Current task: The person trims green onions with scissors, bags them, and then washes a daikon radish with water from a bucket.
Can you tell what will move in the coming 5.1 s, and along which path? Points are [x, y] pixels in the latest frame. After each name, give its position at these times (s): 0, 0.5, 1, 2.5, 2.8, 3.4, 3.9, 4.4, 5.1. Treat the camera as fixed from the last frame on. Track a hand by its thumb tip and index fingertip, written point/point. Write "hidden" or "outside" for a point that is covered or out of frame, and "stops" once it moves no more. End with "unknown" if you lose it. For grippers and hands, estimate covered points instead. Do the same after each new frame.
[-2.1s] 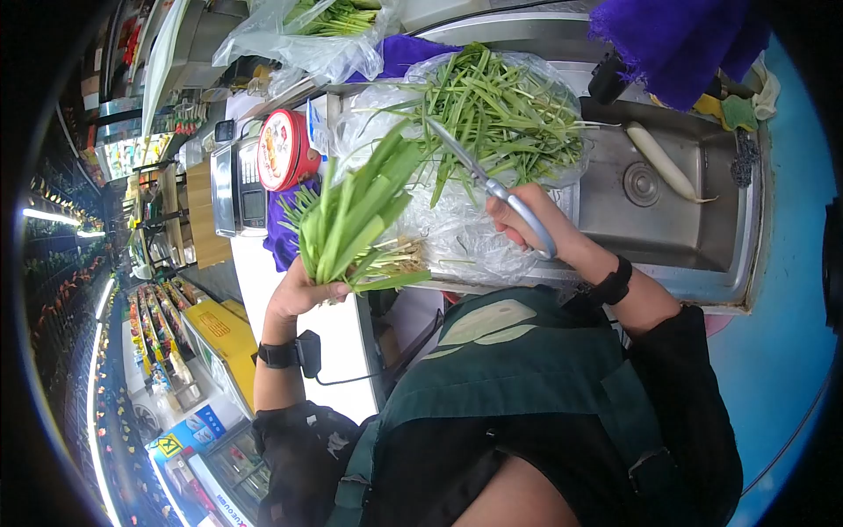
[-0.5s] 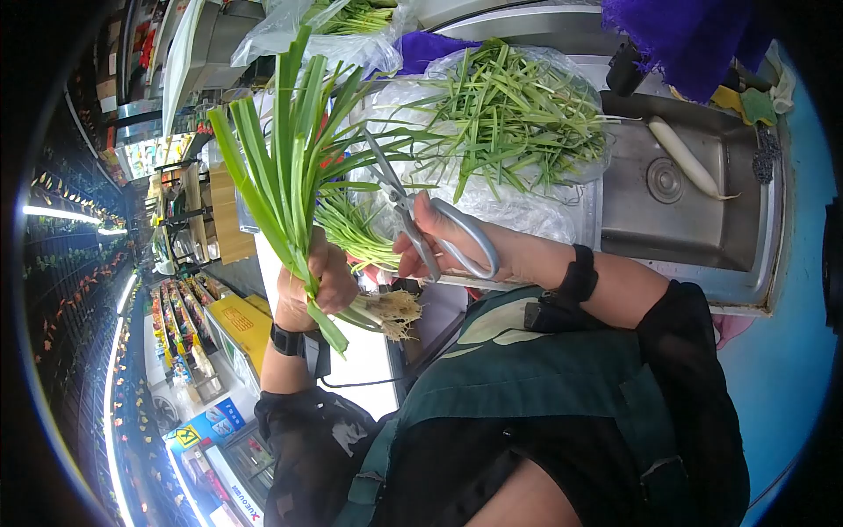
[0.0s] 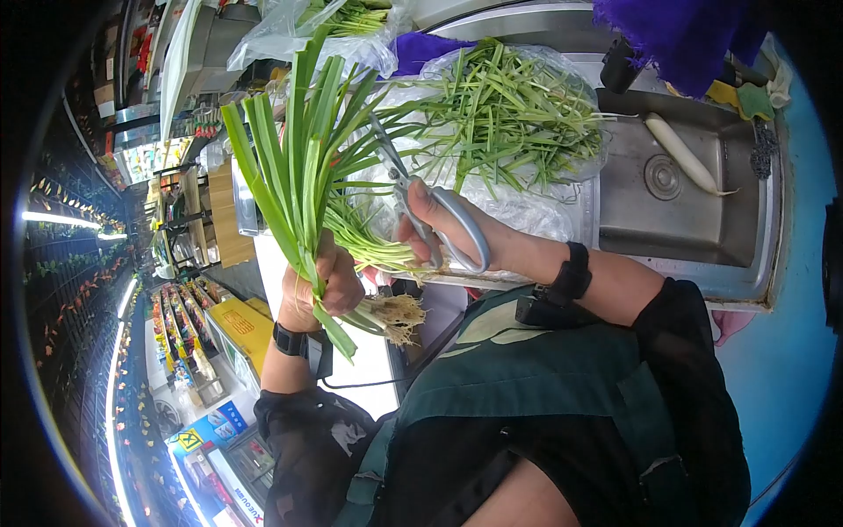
large bunch of green onions: [300, 237] [276, 225] [288, 222] [290, 205] [292, 212] [286, 209] [297, 211] [271, 230] [316, 246]
silver scissors: [408, 191] [439, 198] [403, 234] [436, 229] [412, 233] [424, 228] [411, 204] [449, 181] [406, 222]
left hand: [305, 302]/[320, 271] [285, 241]/[295, 260] [293, 240]/[305, 258] [295, 218]/[302, 243] [292, 268]/[308, 241] [292, 221]/[298, 244] [298, 266]/[314, 238] [281, 250]/[288, 269] [308, 313]/[325, 300]
right hand: [415, 183]/[405, 240] [466, 181]/[435, 249] [424, 199]/[397, 285] [464, 217]/[466, 286] [427, 214]/[443, 291] [440, 212]/[449, 284] [414, 201]/[443, 268] [510, 157]/[473, 264] [432, 167]/[445, 297]

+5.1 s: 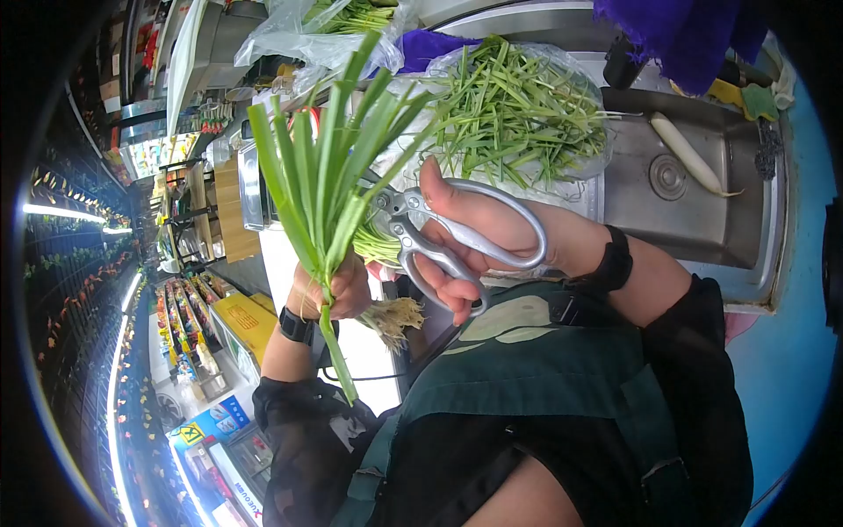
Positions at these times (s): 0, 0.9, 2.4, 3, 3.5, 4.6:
large bunch of green onions: [320, 237] [379, 235] [399, 285] [402, 239] [401, 228] [403, 234]
silver scissors: [408, 213] [579, 196] [521, 241] [546, 187] [528, 216] [546, 157]
left hand: [311, 303]/[328, 291] [380, 292]/[390, 260] [373, 302]/[376, 281] [371, 261]/[376, 239] [371, 244]/[374, 227] [371, 241]/[379, 220]
right hand: [434, 159]/[446, 288] [599, 189]/[585, 242] [526, 288]/[556, 237] [530, 226]/[573, 202] [513, 259]/[557, 216] [537, 187]/[582, 161]

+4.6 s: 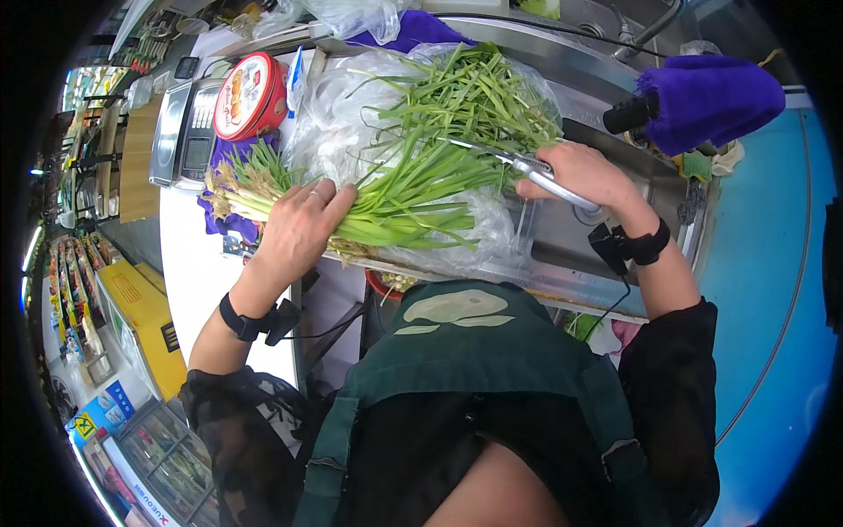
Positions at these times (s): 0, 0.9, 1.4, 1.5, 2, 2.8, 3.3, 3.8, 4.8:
large bunch of green onions: [369, 211] [374, 231] [375, 234] [377, 234] [379, 234] [395, 196] [358, 161] [246, 232] [272, 219]
silver scissors: [527, 167] [536, 203] [535, 198] [533, 210] [532, 220] [529, 230] [499, 202] [428, 236] hidden
left hand: [329, 213]/[346, 190] [340, 228]/[358, 202] [343, 233]/[353, 206] [345, 231]/[354, 207] [349, 231]/[358, 205] [355, 206]/[373, 169] [361, 202]/[362, 172] [229, 227]/[242, 208] [274, 222]/[271, 218]
right hand: [518, 192]/[553, 179] [538, 249]/[554, 200] [533, 238]/[546, 193] [529, 248]/[537, 197] [512, 257]/[526, 211] [492, 237]/[504, 239] [479, 221]/[510, 228] [441, 251]/[458, 234] [307, 228]/[314, 210]

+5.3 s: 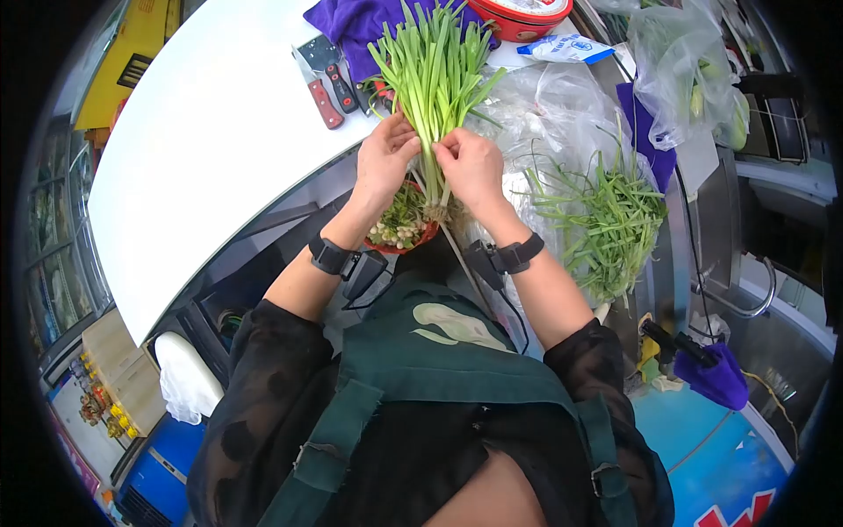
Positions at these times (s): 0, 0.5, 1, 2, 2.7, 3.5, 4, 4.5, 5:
large bunch of green onions: [431, 105] [436, 120] [434, 124] [449, 113] [635, 217] [621, 390] [583, 324] [565, 330] [577, 344]
left hand: [418, 139]/[406, 114] [422, 147]/[404, 122] [435, 171]/[427, 147] [445, 132]/[460, 128] [547, 229]/[556, 202] [541, 361]/[549, 343] [527, 361]/[535, 343] [511, 358]/[519, 340] [509, 356]/[516, 339]
right hand: [437, 150]/[448, 151] [460, 218]/[469, 218] [465, 177]/[468, 171] [436, 162]/[446, 132] [624, 270]/[604, 201] [595, 433]/[607, 409] [576, 353]/[585, 342] [562, 361]/[563, 358] [574, 369]/[570, 366]

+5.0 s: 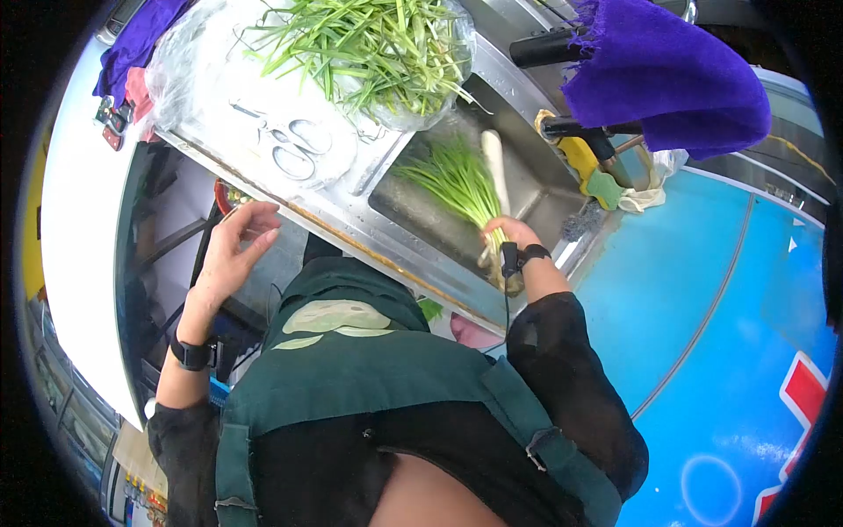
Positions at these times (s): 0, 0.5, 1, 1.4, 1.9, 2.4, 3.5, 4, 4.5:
large bunch of green onions: [474, 198] [505, 221] [566, 246] [557, 237] [498, 192] [431, 166] [271, 128] [409, 41] outside
left hand: [272, 233]/[274, 209] [276, 224]/[281, 200] [293, 199]/[298, 169] [412, 253]/[439, 224] [508, 246]/[528, 246] [470, 234]/[486, 219] [257, 197]/[286, 126] [405, 87]/[396, 29] unknown
right hand: [489, 230]/[483, 230] [508, 250]/[504, 246] [565, 307]/[554, 271] [553, 291]/[539, 262] [499, 274]/[523, 247] [457, 330]/[507, 241] [444, 197]/[448, 166] [316, 158]/[349, 55] outside

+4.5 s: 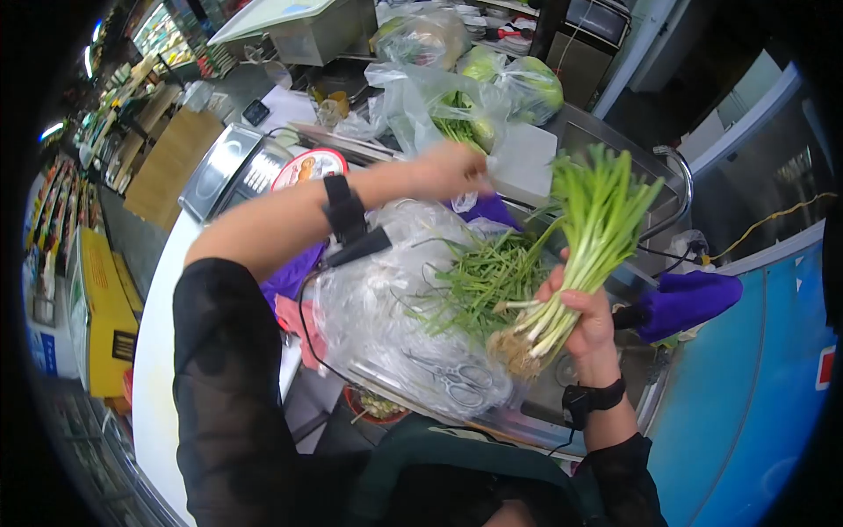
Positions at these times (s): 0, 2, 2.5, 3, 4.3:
large bunch of green onions: [586, 261] [441, 145] hidden hidden hidden
translucent plastic bag of vegetables: [441, 116] hidden hidden [439, 162] hidden
plastic sheet with onion trimmings: [490, 283] [490, 283] [490, 283] [490, 283] [500, 314]

